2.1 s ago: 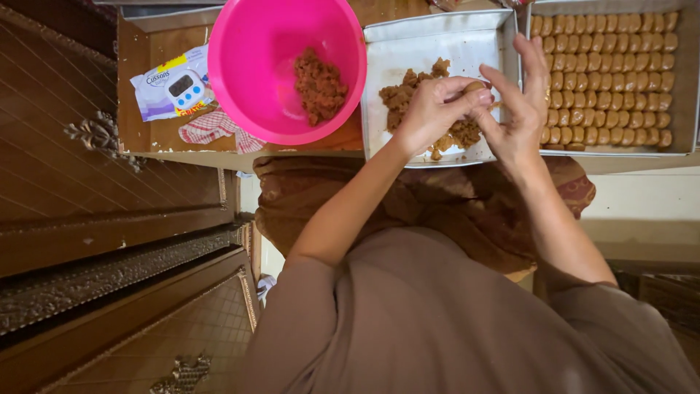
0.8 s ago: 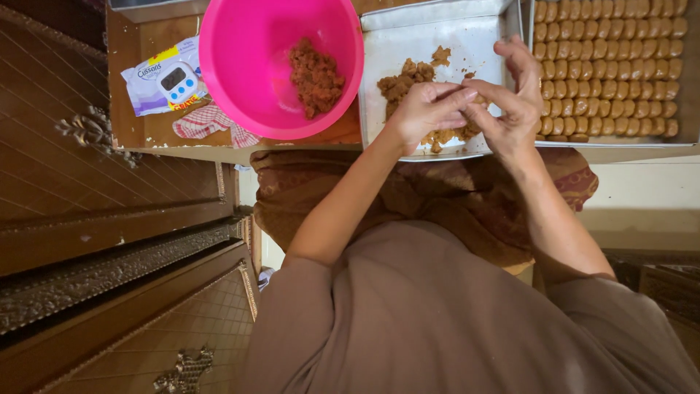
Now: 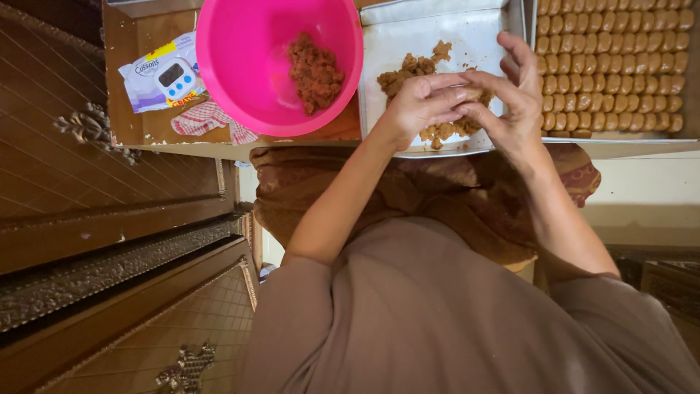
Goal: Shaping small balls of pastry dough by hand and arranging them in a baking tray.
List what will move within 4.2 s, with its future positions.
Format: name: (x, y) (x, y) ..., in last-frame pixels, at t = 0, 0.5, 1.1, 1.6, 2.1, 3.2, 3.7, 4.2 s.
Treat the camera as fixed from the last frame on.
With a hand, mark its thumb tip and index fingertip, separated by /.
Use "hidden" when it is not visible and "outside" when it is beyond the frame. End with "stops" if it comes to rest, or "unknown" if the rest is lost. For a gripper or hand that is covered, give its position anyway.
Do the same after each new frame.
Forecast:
small oval dough piece: (472, 94) (478, 93) (641, 112) (609, 129) (603, 135) (614, 129) stops
left hand: (465, 94)/(475, 80) (465, 92)/(479, 80) (459, 94)/(464, 79) (455, 88)/(462, 74) (451, 88)/(459, 74) unknown
right hand: (460, 104)/(466, 74) (464, 106)/(473, 75) (628, 107)/(638, 100) (614, 129)/(604, 125) (609, 134)/(604, 125) (500, 95)/(486, 93) (515, 95)/(503, 96) (496, 97)/(492, 91)

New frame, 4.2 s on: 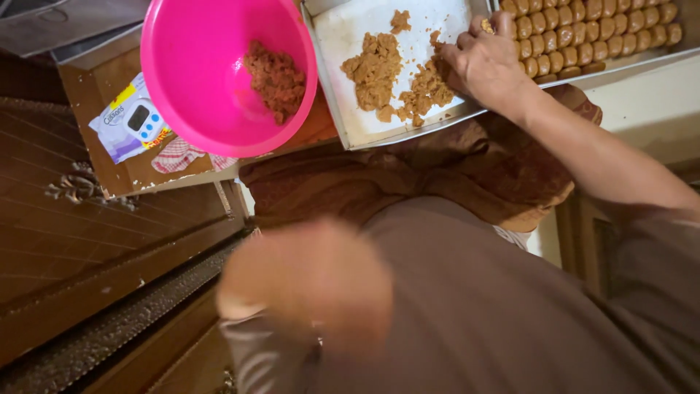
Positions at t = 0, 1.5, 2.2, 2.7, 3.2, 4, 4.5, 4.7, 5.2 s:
small oval dough piece: hidden (418, 78) (439, 58) (426, 61) (420, 64) (420, 55) (420, 49) (420, 51) (419, 55)
left hand: (323, 296)/(313, 328) (407, 89)/(410, 85) (391, 90)/(397, 76) (395, 92)/(384, 63) (375, 14)/(434, 3) (339, 5)/outside outside outside outside/(435, 16)
right hand: (457, 65)/(450, 60) (427, 73)/(417, 70) (448, 40)/(424, 36) (419, 64)/(413, 46) (404, 85)/(406, 10) (396, 172)/(374, 57) (406, 114)/(406, 20) (391, 182)/(366, 75) (409, 116)/(414, 3)

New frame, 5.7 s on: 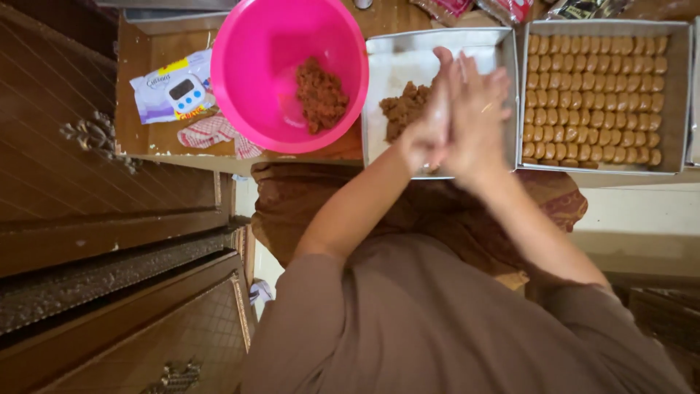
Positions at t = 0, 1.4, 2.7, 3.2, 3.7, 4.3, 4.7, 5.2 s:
small oval dough piece: hidden (478, 101) (474, 122) (470, 119) (466, 121) (467, 121) (468, 119) (644, 142)
left hand: (440, 165)/(451, 53) (405, 43)/(497, 50) (472, 109)/(486, 123) (469, 126)/(478, 115) (471, 127)/(477, 112) (466, 123)/(470, 99) (464, 131)/(467, 104) (461, 123)/(464, 99)
right hand: (428, 158)/(454, 61) (467, 117)/(482, 70) (463, 123)/(463, 108) (459, 124)/(461, 103) (460, 131)/(459, 108) (459, 130)/(461, 116) (468, 131)/(466, 115) (632, 141)/(636, 133)

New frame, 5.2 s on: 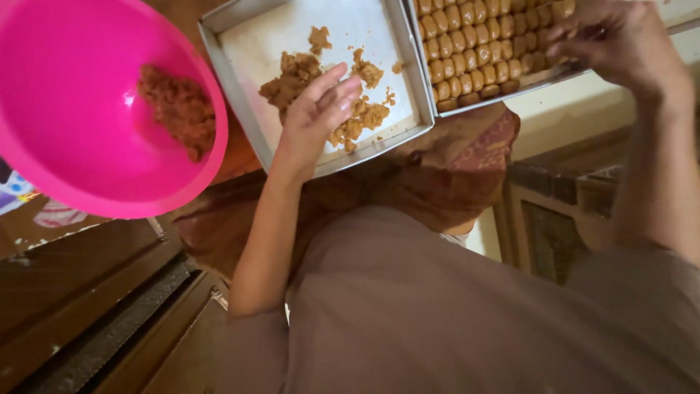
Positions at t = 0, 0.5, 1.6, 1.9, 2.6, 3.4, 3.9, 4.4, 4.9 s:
small oval dough piece: (556, 53) (531, 78) stops
small oval dough piece: hidden hidden hidden hidden hidden (329, 118) (355, 94) (354, 111) (347, 109)
left hand: (349, 105)/(344, 68) (336, 101)/(333, 70) (305, 108)/(303, 80) (285, 128)/(284, 116) (310, 136)/(308, 128) (335, 134)/(318, 108) (311, 138)/(307, 101) (321, 138)/(314, 109) (252, 47)/(334, 12)
right hand: (544, 50)/(546, 39) (540, 81)/(530, 70) unknown

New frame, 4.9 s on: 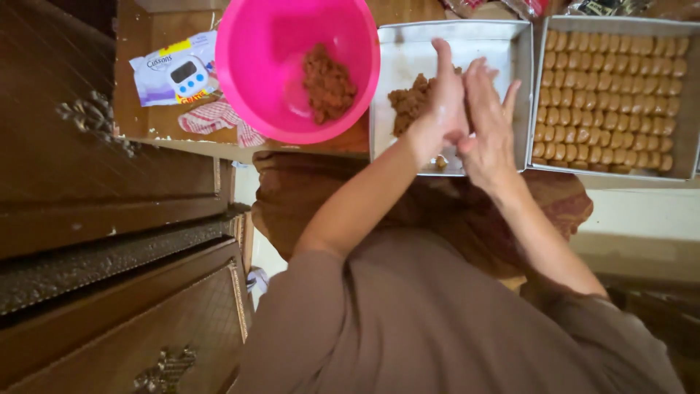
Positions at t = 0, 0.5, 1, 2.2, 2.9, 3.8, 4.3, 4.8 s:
small oval dough piece: (469, 116) (464, 112) (459, 107) hidden (481, 129) (479, 136) (473, 128) (471, 134)
left hand: (429, 41)/(483, 48) (424, 29)/(483, 43) (413, 51)/(469, 62) (409, 56)/(474, 65) (487, 129)/(494, 117) (462, 133)/(477, 130) (461, 131)/(474, 115) (459, 136)/(466, 126)
right hand: (461, 147)/(467, 72) (440, 170)/(463, 72) (436, 171)/(456, 72) (427, 195)/(432, 100) (465, 137)/(476, 104) (471, 142)/(475, 122) (464, 153)/(488, 107) (481, 141)/(477, 127)

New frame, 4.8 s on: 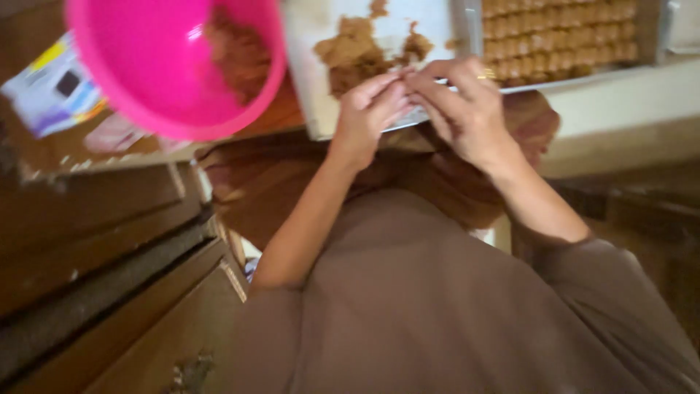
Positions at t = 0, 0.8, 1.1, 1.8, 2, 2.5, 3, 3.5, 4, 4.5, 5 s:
small oval dough piece: (411, 83) (613, 69) (605, 71) (607, 71) (607, 70) (602, 72) stops
small crumbly dough lump: hidden (420, 92) (420, 92) (420, 92) (420, 92) (420, 92) (420, 92) (420, 92) (414, 93) (409, 92) (395, 89)
left hand: (400, 87)/(408, 72) (392, 74)/(397, 59) (388, 77)/(393, 60) (384, 79)/(390, 64) (384, 80)/(389, 64) (382, 82)/(388, 67) (377, 85)/(382, 69) (367, 96)/(369, 74) (375, 99)/(376, 76) (395, 109)/(397, 78) (394, 103)/(393, 71)
right hand: (417, 93)/(410, 77) (620, 74)/(612, 63) (605, 75)/(600, 62) (614, 60)/(610, 62) (606, 64)/(607, 64) (609, 65)/(615, 58) (608, 64)/(632, 53) (478, 69)/(491, 65) (415, 101)/(426, 92) (415, 106)/(422, 86) (401, 85)/(392, 80)

